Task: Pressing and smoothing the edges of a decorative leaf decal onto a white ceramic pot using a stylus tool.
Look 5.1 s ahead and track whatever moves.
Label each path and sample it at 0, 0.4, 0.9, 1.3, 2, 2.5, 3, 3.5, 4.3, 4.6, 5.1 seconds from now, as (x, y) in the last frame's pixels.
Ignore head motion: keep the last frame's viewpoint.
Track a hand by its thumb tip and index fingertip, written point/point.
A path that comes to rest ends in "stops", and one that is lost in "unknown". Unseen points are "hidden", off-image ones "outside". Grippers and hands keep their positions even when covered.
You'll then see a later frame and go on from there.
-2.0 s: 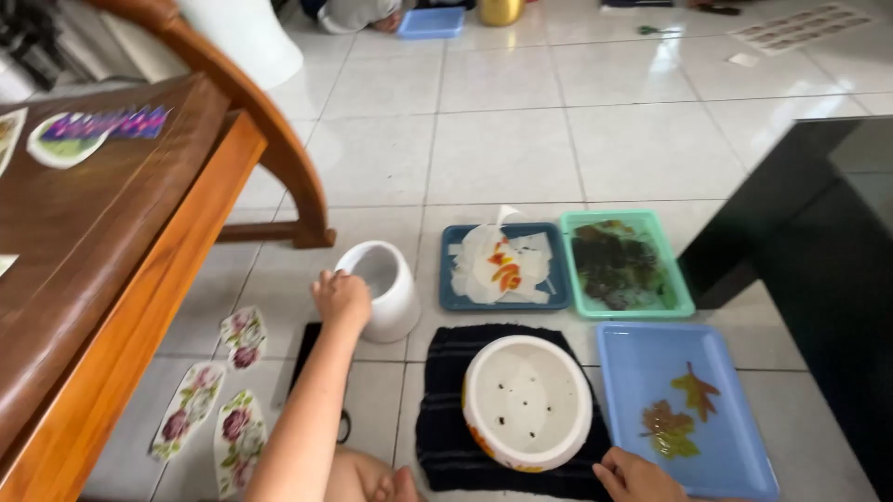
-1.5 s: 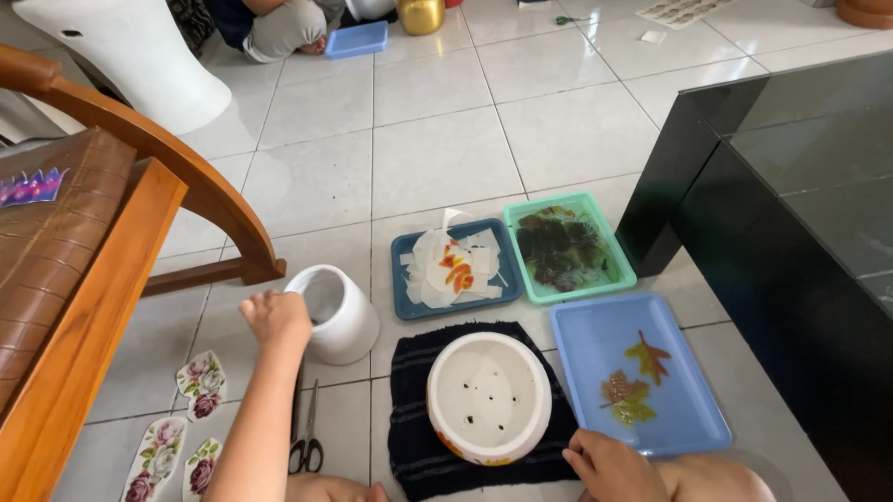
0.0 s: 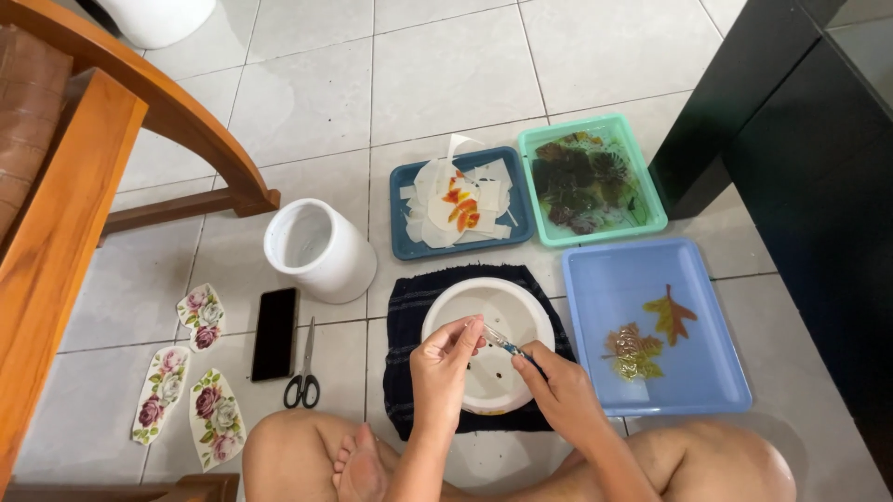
blue craft knife stylus: (515, 350) (503, 352) (501, 355) (506, 359) (519, 353) (507, 361) (560, 327) (592, 302) (574, 303) (560, 310) (559, 308)
left hand: (479, 325)/(482, 317) (467, 325)/(473, 337) (466, 327)/(472, 334) (458, 328)/(466, 338) (468, 331)/(465, 339) (455, 346)/(455, 345) (367, 312)/(367, 311) (371, 330)/(373, 336) (384, 320)/(377, 330) stops
right hand: (517, 361)/(517, 374) (510, 366)/(520, 378) (509, 367)/(511, 383) (505, 368)/(502, 368) (515, 365)/(515, 369) (512, 374)/(506, 380) (561, 339)/(550, 342) (590, 325)/(595, 304) (568, 316)/(565, 309) (556, 321)/(555, 314) (555, 322)/(550, 316)

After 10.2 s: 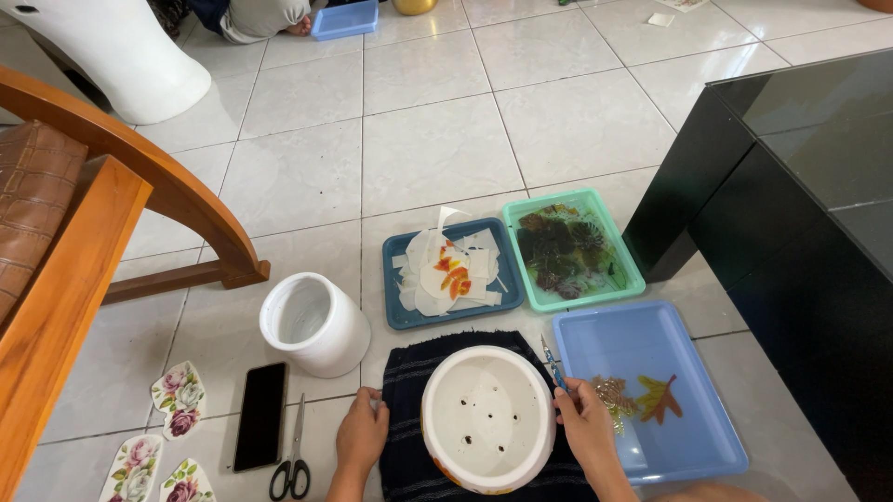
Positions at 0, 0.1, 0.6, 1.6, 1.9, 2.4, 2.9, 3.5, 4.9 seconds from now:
blue craft knife stylus: (558, 375) (558, 375) (558, 375) (558, 376) (558, 376) (557, 375) (557, 376) (558, 376) (596, 390)
left hand: (380, 405)/(378, 401) (376, 407)/(378, 401) (383, 403)/(379, 402) (385, 402)/(380, 401) (385, 402)/(379, 400) (385, 403)/(380, 401) (385, 403)/(379, 401) (384, 403)/(380, 400) (487, 436)/(492, 428)
right hand: (559, 390)/(558, 383) (559, 390)/(558, 383) (559, 390)/(558, 383) (560, 390)/(558, 382) (560, 390)/(558, 382) (559, 390)/(558, 382) (560, 391)/(558, 382) (559, 390)/(559, 382) (598, 393)/(581, 382)

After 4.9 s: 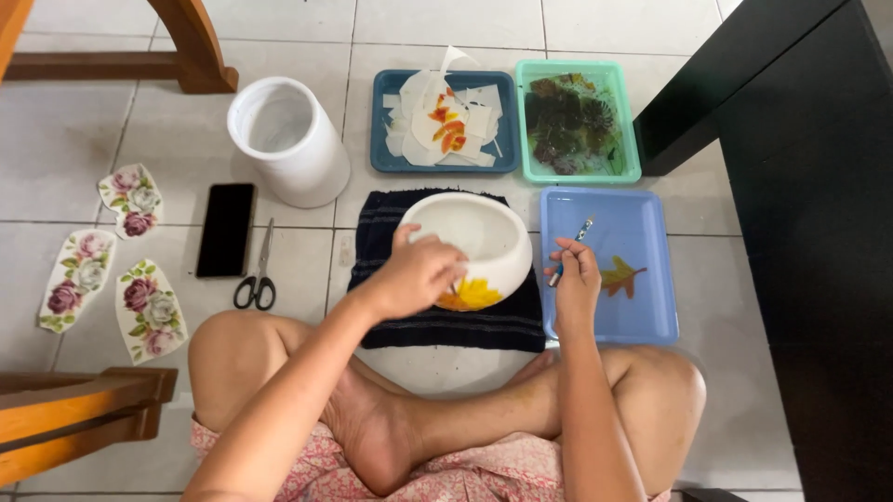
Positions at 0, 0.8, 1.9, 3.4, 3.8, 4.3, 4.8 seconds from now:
white ceramic pot with leaf decals: (465, 251) (427, 276) (436, 236) (442, 261) (448, 281) (446, 283) (438, 248)
blue craft knife stylus: (569, 254) (477, 267) (478, 209) (472, 260) (484, 312) (485, 317) (467, 223)
left hand: (459, 273)/(464, 269) (385, 248)/(408, 246) (415, 249)/(415, 188) (414, 264)/(417, 224) (424, 277)/(420, 274) (419, 285)/(423, 268) (423, 267)/(410, 199)
right hand: (570, 256)/(557, 245) (430, 297)/(474, 275) (450, 227)/(479, 208) (430, 287)/(471, 244) (432, 326)/(483, 299) (434, 333)/(485, 302) (440, 253)/(462, 208)

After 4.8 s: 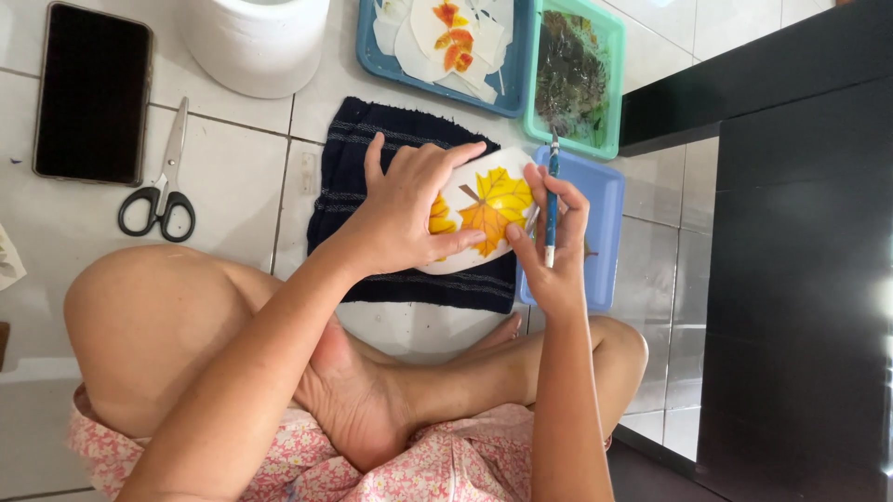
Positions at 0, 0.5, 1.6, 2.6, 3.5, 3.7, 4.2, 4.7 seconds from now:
white ceramic pot with leaf decals: (474, 211) (465, 181) (455, 174) (457, 170) (448, 170) stops
blue craft knife stylus: (551, 204) (539, 167) (551, 220) (534, 194) (530, 196) (529, 196) (525, 198) (520, 205)
left hand: (482, 243)/(478, 150) (477, 211)/(462, 137) (464, 198)/(428, 127) (460, 190)/(428, 137) (456, 182)/(417, 131) (463, 185)/(417, 129) (466, 188)/(409, 133) (462, 180)/(401, 136)
right hand: (503, 229)/(548, 183) (502, 192)/(542, 146) (517, 181)/(548, 166) (483, 171)/(534, 142) (483, 175)/(530, 142) (485, 175)/(531, 143) (484, 166)/(526, 142) (473, 178)/(517, 149)

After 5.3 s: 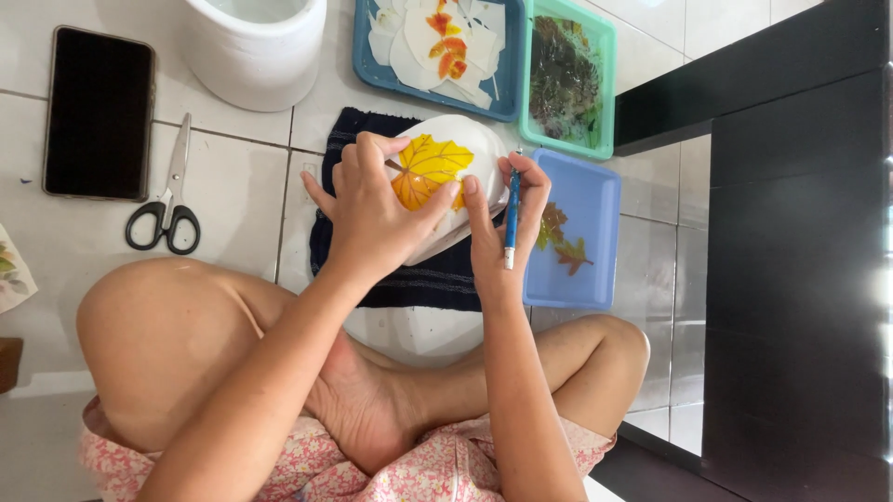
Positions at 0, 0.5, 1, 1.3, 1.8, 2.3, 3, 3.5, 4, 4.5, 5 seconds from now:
blue craft knife stylus: (512, 213) (512, 213) (517, 221) (519, 222) (521, 223) (519, 228) (519, 275) (517, 270) (492, 248) (508, 266) (493, 263)
left hand: (452, 189)/(399, 146) (454, 202)/(402, 146) (451, 209)/(403, 155) (448, 208)/(403, 155) (449, 211)/(405, 155) (453, 207)/(413, 145) (438, 206)/(420, 128) (440, 200)/(419, 127) (447, 208)/(426, 130) (447, 202)/(418, 132) (442, 186)/(407, 126)
right hand: (471, 177)/(518, 157) (475, 184)/(516, 157) (471, 204)/(510, 166) (470, 204)/(512, 166) (472, 205)/(512, 168) (488, 195)/(521, 170) (506, 233)/(508, 225) (502, 225)/(506, 217) (459, 205)/(490, 199) (505, 219)/(502, 212) (473, 217)/(477, 228)

